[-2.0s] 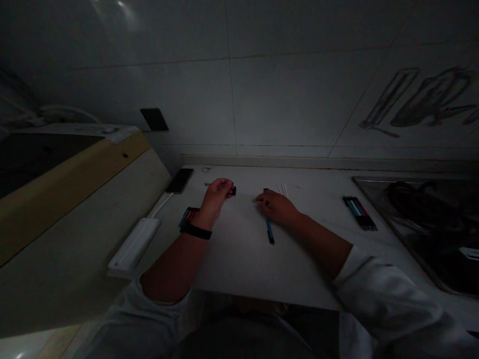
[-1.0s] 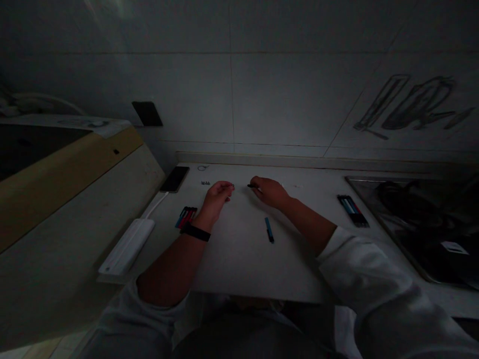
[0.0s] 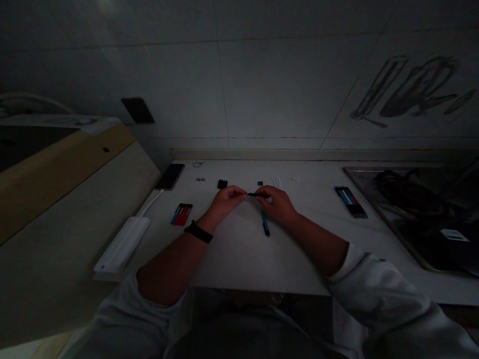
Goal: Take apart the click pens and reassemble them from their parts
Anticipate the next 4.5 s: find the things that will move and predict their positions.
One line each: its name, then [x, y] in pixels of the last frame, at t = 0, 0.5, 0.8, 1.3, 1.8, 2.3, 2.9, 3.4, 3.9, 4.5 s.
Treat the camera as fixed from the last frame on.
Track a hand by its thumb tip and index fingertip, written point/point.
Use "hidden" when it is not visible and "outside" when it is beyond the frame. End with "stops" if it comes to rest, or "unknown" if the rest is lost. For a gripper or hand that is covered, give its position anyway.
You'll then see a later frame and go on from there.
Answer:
right hand: [257, 198]/[255, 196] [257, 199]/[254, 197] [256, 198]/[255, 197] [258, 198]/[256, 194] [259, 201]/[256, 194] [259, 200]/[257, 195] [258, 199]/[256, 197] [259, 197]/[256, 189] [266, 192]/[265, 182] [271, 190]/[266, 187]

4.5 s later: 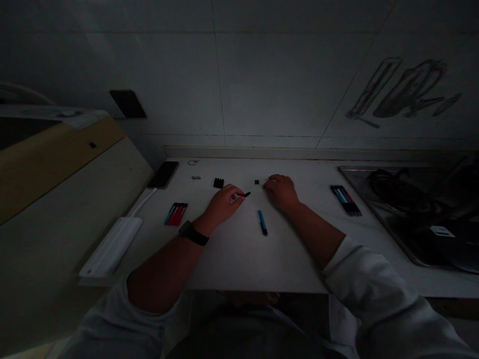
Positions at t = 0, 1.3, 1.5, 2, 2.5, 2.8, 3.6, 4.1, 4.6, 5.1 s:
white ink refill: hidden hidden hidden hidden [279, 185] [279, 185] [281, 189] [276, 195] [262, 194] [262, 194]
small pen spring: [264, 185] [254, 192] [254, 192] hidden hidden hidden hidden hidden hidden hidden
right hand: [268, 189]/[263, 186] [255, 193]/[254, 192] [255, 193]/[254, 192] [262, 187]/[258, 183] [285, 188]/[278, 185] [284, 191]/[279, 189] [285, 198]/[283, 198] [278, 202]/[277, 202] [262, 195]/[259, 196] [262, 196]/[258, 196]

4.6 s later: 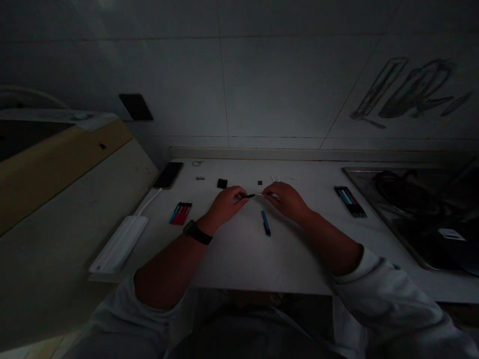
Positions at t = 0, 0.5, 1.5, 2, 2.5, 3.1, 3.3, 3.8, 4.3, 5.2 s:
black rubber pen grip: [250, 195] [251, 197] [250, 195] [245, 192] [244, 191] [243, 190] [242, 189] [244, 190] [248, 194] [249, 197]
blue pen barrel: [266, 222] [266, 222] [266, 222] [266, 222] [266, 224] [261, 197] [268, 189] [273, 187] [268, 195] [265, 199]
white ink refill: [265, 194] [265, 195] [262, 193] [258, 188] [254, 187] [253, 185] [253, 185] [255, 187] [256, 194] hidden
left hand: [247, 200]/[247, 198] [248, 201]/[247, 199] [246, 198]/[246, 196] [244, 196]/[244, 194] [241, 195]/[242, 193] [241, 194]/[242, 192] [240, 192]/[241, 190] [242, 194]/[243, 191] [246, 198]/[247, 195] [248, 198]/[249, 199]
right hand: [266, 196]/[263, 197] [265, 197]/[262, 197] [266, 193]/[265, 192] [265, 192]/[266, 187] [256, 218]/[268, 218] [263, 192]/[262, 197] [268, 187]/[266, 188] [268, 188]/[266, 186] [263, 196]/[261, 194] [260, 200]/[257, 198]

